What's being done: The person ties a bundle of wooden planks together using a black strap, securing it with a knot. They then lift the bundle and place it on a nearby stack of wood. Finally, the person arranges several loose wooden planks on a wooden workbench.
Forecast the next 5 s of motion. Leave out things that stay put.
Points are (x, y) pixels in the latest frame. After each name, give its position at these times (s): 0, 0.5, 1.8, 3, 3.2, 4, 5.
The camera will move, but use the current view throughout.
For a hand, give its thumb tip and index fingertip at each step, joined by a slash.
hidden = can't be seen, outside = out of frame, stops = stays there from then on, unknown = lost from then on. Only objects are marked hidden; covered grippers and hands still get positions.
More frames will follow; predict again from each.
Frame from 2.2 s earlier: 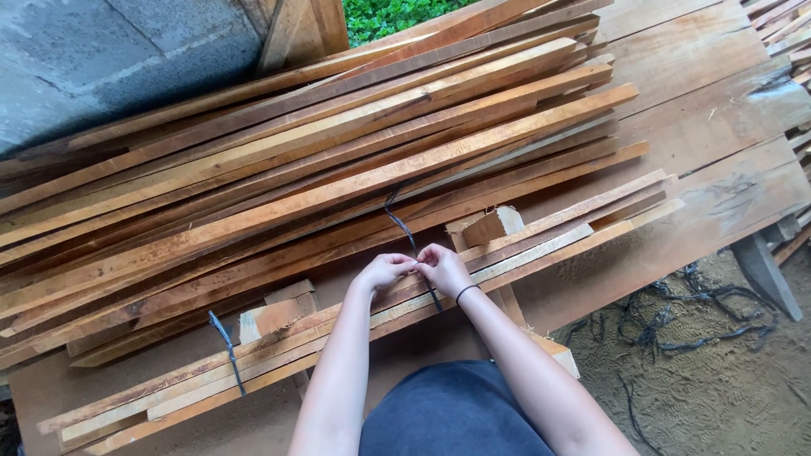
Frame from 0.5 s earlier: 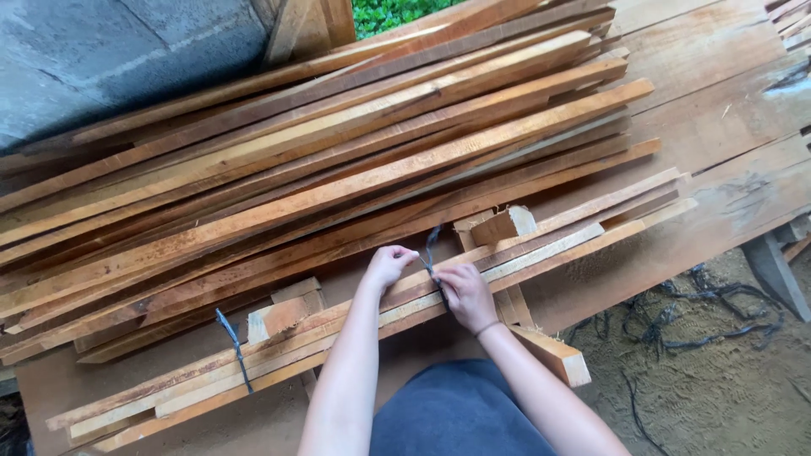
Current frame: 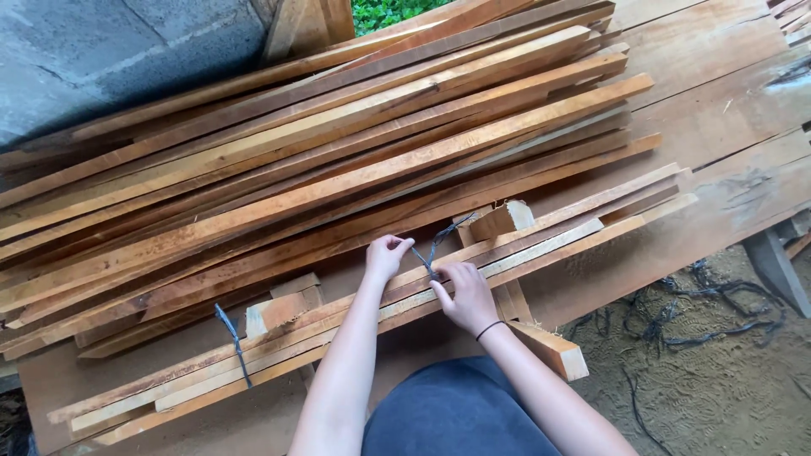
tied bundle of wooden planks: (387, 301) (400, 293) (424, 343) (416, 337) (419, 338) (413, 353) (394, 320)
black strap: (432, 274) (443, 273) (485, 278) hidden hidden (465, 335) (452, 313)
left hand: (412, 243)/(406, 245) (364, 266)/(361, 285) (419, 354)/(381, 322) (381, 352)/(380, 321) (382, 348)/(382, 325) (378, 370)/(397, 370) (363, 323)/(376, 330)
right hand: (433, 285)/(435, 273) (417, 238)/(438, 254) (445, 341)/(452, 293) (454, 326)/(442, 299) (459, 328)/(444, 299) (392, 322)/(415, 312) (397, 281)/(421, 285)

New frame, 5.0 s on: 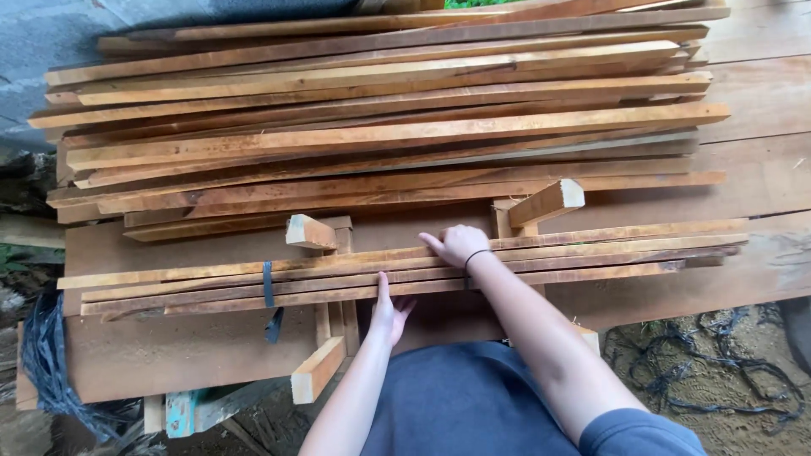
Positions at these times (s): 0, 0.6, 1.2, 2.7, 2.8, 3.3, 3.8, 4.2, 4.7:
tied bundle of wooden planks: (412, 269) (418, 273) (413, 303) (418, 258) (418, 258) (410, 263) (414, 267) (421, 268) (425, 268)
black strap: (468, 281) (468, 282) hidden (495, 223) (490, 222) (490, 220) (464, 244) (466, 246) (473, 247)
left hand: (382, 263)/(389, 281) (385, 269)/(396, 290) (394, 315)/(397, 321) (404, 253)/(406, 278) (404, 259)/(401, 285) (366, 270)/(390, 283) (321, 296)/(356, 278) (320, 278)/(358, 266) (298, 305)/(338, 291)
right hand: (423, 237)/(443, 251) (414, 238)/(437, 253) (435, 293)/(440, 282) (429, 286)/(424, 233) (425, 290)/(421, 234) (411, 251)/(418, 230) (440, 214)/(458, 242) (439, 208)/(458, 240) (431, 227)/(459, 239)

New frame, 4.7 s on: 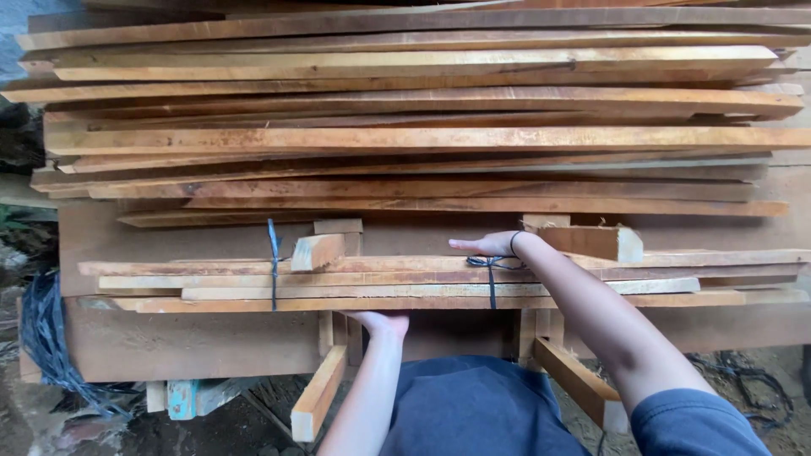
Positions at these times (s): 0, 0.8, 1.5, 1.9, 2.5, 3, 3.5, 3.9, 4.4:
tied bundle of wooden planks: (437, 282) (484, 293) (786, 290) outside outside outside outside outside outside
black strap: (490, 265) (599, 249) (762, 322) (767, 359) (705, 285) (704, 274) (682, 273) (770, 287) outside
left hand: (302, 313)/(344, 295) (360, 285)/(399, 268) (719, 286)/(713, 269) outside outside outside/(809, 148) (791, 168)/(770, 149) outside/(790, 151) (723, 185)/(703, 172)
right hand: (448, 245)/(476, 252) (597, 305)/(618, 301) outside outside outside/(787, 248) outside/(797, 247) outside outside (794, 224)/outside

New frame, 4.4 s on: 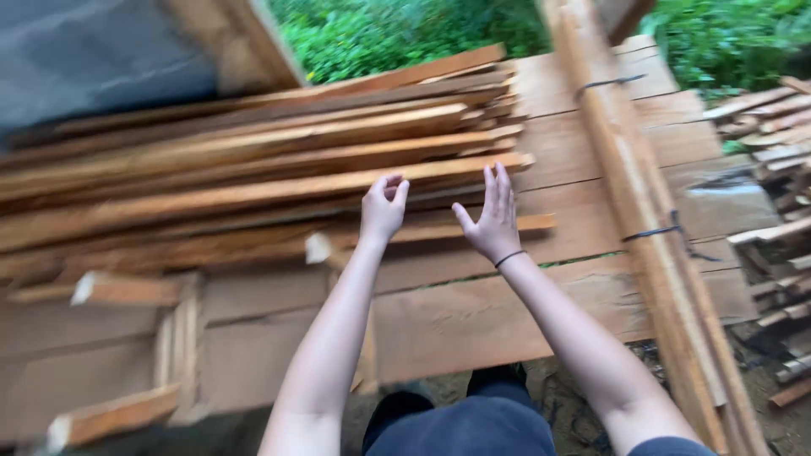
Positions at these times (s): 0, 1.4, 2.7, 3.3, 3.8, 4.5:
long orange wooden plank: (247, 195) (247, 195) (247, 195) (258, 181) (216, 178) (269, 248)
left hand: (407, 184)/(401, 178) (79, 216)/(85, 234) (117, 212)/(115, 219) (180, 188)/(182, 166) (127, 199)/(127, 179) (189, 265)/(196, 255)
right hand: (454, 208)/(485, 166) (290, 193)/(283, 211) (259, 181)/(282, 175) (277, 179)/(285, 162) (188, 186)/(215, 162) (257, 258)/(265, 243)

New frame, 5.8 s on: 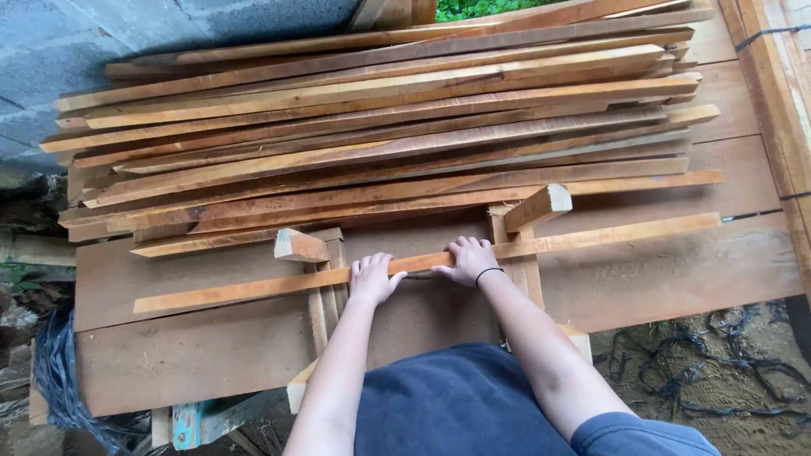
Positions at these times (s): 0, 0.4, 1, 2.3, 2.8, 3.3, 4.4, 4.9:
long orange wooden plank: (422, 262) (420, 271) (421, 276) (426, 295) (426, 308) (430, 318) stops
brown wooden plank with pointed end: (378, 149) (378, 149) (378, 149) (378, 149) (378, 149) (378, 149) (390, 133) (395, 147)
left hand: (403, 275)/(391, 258) (394, 287)/(386, 276) (400, 277)/(390, 274) (406, 309)/(392, 298) (406, 318)/(393, 304) (401, 334)/(394, 323) (380, 175)/(369, 150) (371, 176)/(367, 152)
right hand: (434, 268)/(448, 253) (448, 275)/(454, 260) (436, 274)/(451, 264) (448, 302)/(455, 283) (442, 312)/(454, 296) (450, 325)/(454, 307) (434, 169)/(446, 145) (451, 160)/(449, 140)

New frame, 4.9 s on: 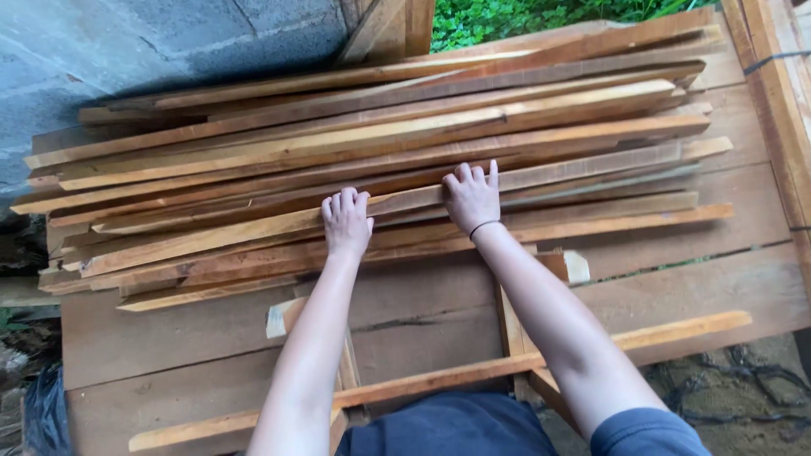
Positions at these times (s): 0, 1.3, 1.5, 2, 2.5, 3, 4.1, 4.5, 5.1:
brown wooden plank with pointed end: (395, 201) (430, 295) (430, 290) (421, 293) (419, 298) (421, 305) (427, 313) (427, 328) (427, 327)
left hand: (369, 220)/(365, 197) (395, 308)/(397, 290) (395, 306)/(394, 290) (396, 304)/(382, 293) (399, 295)/(386, 289) (402, 310)/(388, 296) (400, 325)/(388, 311) stops
right hand: (453, 202)/(450, 182) (463, 298)/(463, 279) (459, 296)/(457, 279) (456, 294)/(457, 281) (441, 295)/(454, 284) (444, 305)/(453, 286) (452, 317)/(462, 297) (446, 323)/(458, 310) (445, 329)/(456, 312)

